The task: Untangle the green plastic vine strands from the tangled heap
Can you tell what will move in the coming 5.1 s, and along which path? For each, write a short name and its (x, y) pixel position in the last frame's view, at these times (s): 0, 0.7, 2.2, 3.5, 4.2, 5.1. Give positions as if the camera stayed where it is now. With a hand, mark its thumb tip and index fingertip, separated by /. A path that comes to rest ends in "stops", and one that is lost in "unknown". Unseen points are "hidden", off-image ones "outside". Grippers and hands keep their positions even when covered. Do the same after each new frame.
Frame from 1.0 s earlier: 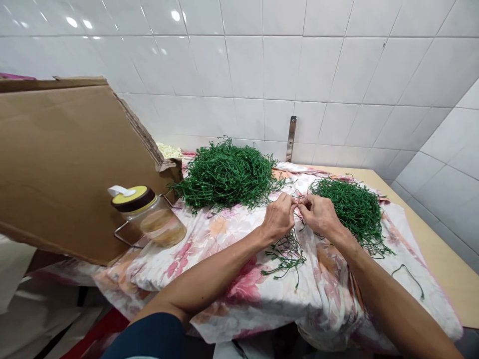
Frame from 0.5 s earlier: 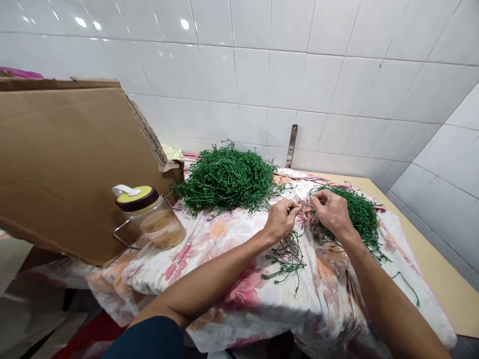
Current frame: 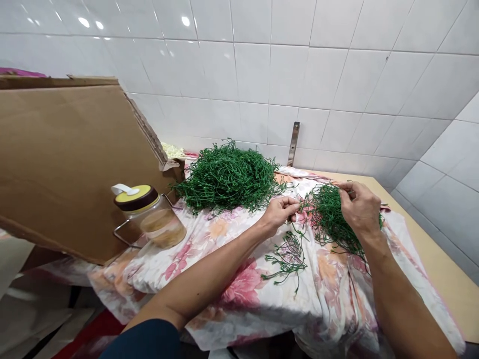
left hand: (304, 206)/(299, 208) (303, 203)/(297, 210) (300, 203)/(298, 209) (294, 208)/(296, 211) (300, 199)/(297, 205) (303, 207)/(299, 205)
right hand: (342, 189)/(339, 187) (305, 209)/(302, 208) (303, 206)/(302, 208) (302, 207)/(301, 209) (332, 191)/(330, 188) (298, 212)/(300, 211)

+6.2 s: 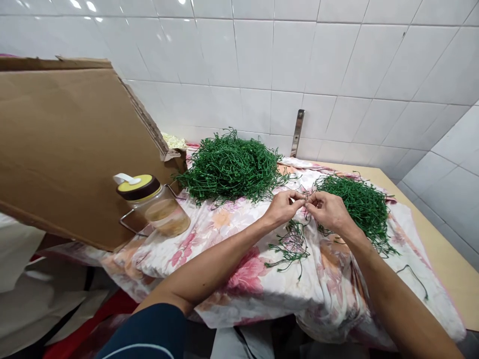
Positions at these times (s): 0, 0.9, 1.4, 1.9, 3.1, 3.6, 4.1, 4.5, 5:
small tangle of green plastic vine strands: (290, 241) (290, 240) (290, 240) (290, 239) (293, 231) (295, 225) (302, 210) (308, 207) (300, 213)
left hand: (306, 202)/(305, 202) (306, 196)/(302, 204) (306, 195)/(301, 201) (306, 192)/(299, 200) (296, 180)/(297, 189) (290, 178)/(295, 183) (315, 203)/(310, 193) (310, 208)/(314, 205) (308, 195)/(302, 199)
right hand: (308, 205)/(308, 208) (320, 188)/(320, 192) (325, 187)/(322, 185) (303, 200)/(302, 200) (333, 185)/(333, 177) (302, 212)/(303, 212) (319, 193)/(318, 196) (314, 192)/(314, 195) (307, 202)/(306, 196)

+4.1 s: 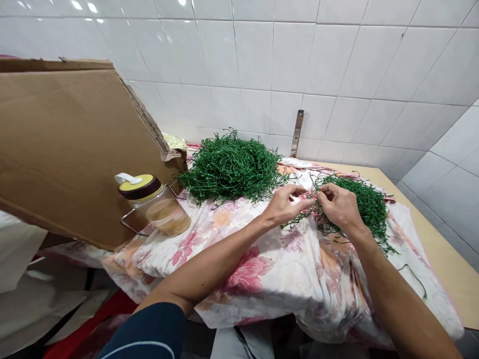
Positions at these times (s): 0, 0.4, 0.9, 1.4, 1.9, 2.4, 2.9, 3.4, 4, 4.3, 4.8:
small tangle of green plastic vine strands: (302, 209) (308, 206) (300, 213) (296, 218) (295, 214) (294, 213) (297, 212) (296, 219) (296, 219) (295, 219) (291, 220)
left hand: (315, 202)/(309, 193) (309, 207)/(314, 205) (308, 194)/(301, 199) (310, 193)/(304, 198) (306, 190)/(301, 195) (310, 191)/(301, 197) (309, 200)/(307, 200) (313, 206)/(308, 207) (312, 203)/(308, 204) (312, 202)/(305, 208) (300, 203)/(301, 204)
right hand: (318, 193)/(317, 195) (314, 192)/(314, 195) (307, 201)/(306, 195) (310, 199)/(308, 191) (312, 195)/(314, 199) (310, 198)/(307, 200) (314, 200)/(314, 204) (314, 201)/(312, 205) (314, 200)/(314, 205) (313, 201)/(313, 205) (309, 202)/(307, 204)

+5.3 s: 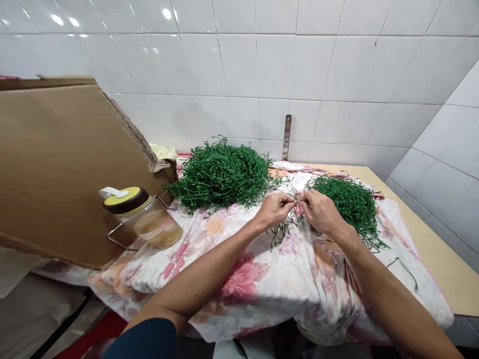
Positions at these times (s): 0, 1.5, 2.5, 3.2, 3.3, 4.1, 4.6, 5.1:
right hand: (303, 202)/(302, 204) (307, 195)/(304, 193) (299, 201)/(298, 202) (300, 201)/(298, 202) (299, 202)/(297, 202) (298, 202)/(299, 204) (304, 198)/(302, 200) (339, 176)/(339, 177)

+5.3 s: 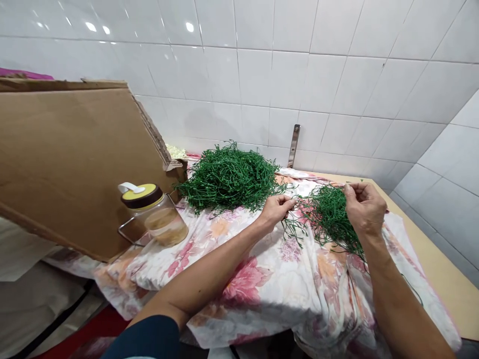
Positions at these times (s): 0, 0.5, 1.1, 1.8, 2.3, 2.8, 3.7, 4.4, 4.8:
left hand: (299, 200)/(293, 207) (297, 199)/(291, 202) (303, 206)/(299, 204) (306, 209)/(301, 206) (306, 208)/(303, 211) (301, 209)/(302, 212) (298, 204)/(296, 208) (303, 205)/(303, 206) (303, 204)/(302, 206)
right hand: (348, 185)/(350, 187) (351, 187)/(353, 185) (306, 209)/(304, 208) (307, 208)/(305, 209) (306, 209)/(307, 212) (304, 211)/(306, 216) (339, 194)/(337, 192) (300, 211)/(301, 214) (301, 208)/(304, 213)

